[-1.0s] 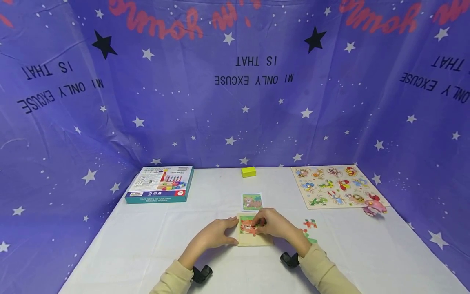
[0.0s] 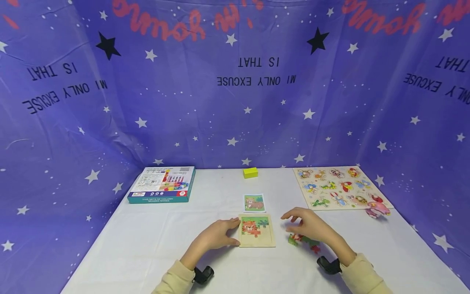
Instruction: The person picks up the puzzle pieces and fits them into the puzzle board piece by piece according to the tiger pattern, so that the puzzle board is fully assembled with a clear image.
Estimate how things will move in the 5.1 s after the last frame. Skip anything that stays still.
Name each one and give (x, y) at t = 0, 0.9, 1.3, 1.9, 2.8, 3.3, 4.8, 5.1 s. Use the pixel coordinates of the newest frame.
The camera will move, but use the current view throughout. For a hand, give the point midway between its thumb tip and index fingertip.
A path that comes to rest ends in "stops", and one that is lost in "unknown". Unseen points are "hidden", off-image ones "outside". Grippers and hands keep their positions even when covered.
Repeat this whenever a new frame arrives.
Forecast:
orange and teal puzzle piece: (313, 225) (313, 225) (312, 226) (313, 225) (281, 230) (269, 232) (264, 230) (264, 230)
right hand: (284, 226) (310, 227) (312, 227) (312, 226) (281, 228) (269, 230) (262, 230) (262, 231)

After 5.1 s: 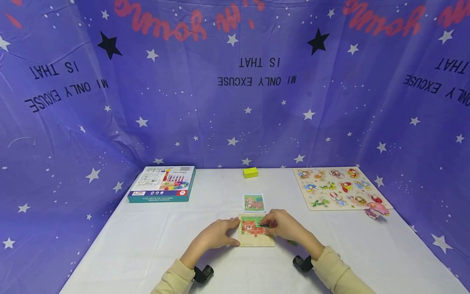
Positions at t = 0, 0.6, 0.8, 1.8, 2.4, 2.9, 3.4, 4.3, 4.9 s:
light green corner puzzle piece: (292, 243) (292, 243) (292, 243) (292, 243) (293, 239) (291, 238) (290, 239) (273, 239) (254, 237)
right hand: (261, 231) (260, 232) (261, 232) (279, 235) (291, 241) (290, 241) (290, 241) (271, 236) (253, 232)

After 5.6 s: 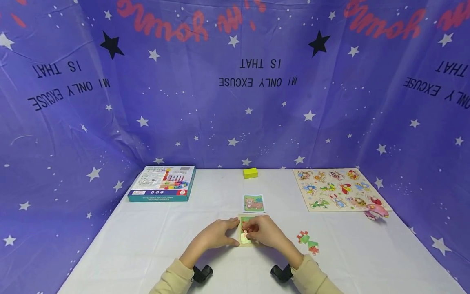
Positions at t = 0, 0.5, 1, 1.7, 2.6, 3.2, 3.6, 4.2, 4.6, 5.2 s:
right hand: (244, 236) (245, 236) (248, 235) (246, 237) (246, 239) (246, 239) (253, 237) (289, 237) (299, 239) (300, 237)

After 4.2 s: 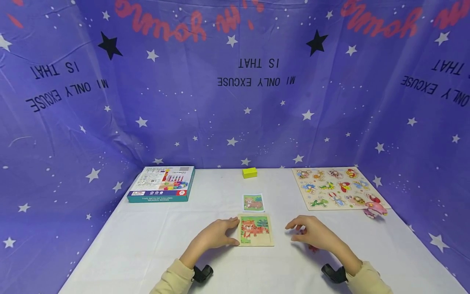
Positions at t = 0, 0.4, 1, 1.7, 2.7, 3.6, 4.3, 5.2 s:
green and orange edge puzzle piece: (302, 233) (302, 233) (302, 235) (302, 235) (288, 234) (259, 237) (255, 238) (254, 238)
right hand: (288, 235) (299, 238) (299, 235) (301, 236) (288, 232) (257, 237) (252, 238) (253, 239)

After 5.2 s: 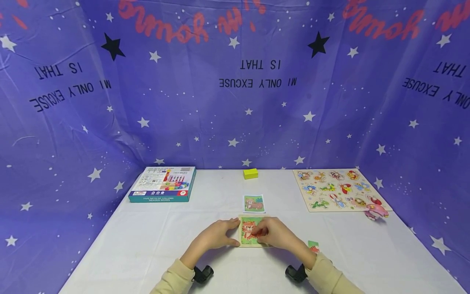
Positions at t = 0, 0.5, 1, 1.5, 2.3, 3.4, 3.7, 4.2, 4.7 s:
green and orange corner puzzle piece: (314, 247) (314, 247) (314, 247) (313, 247) (313, 246) (307, 240) (295, 237) (278, 234) (268, 238)
right hand: (253, 239) (255, 240) (256, 241) (283, 242) (309, 250) (303, 242) (292, 240) (274, 237) (266, 236)

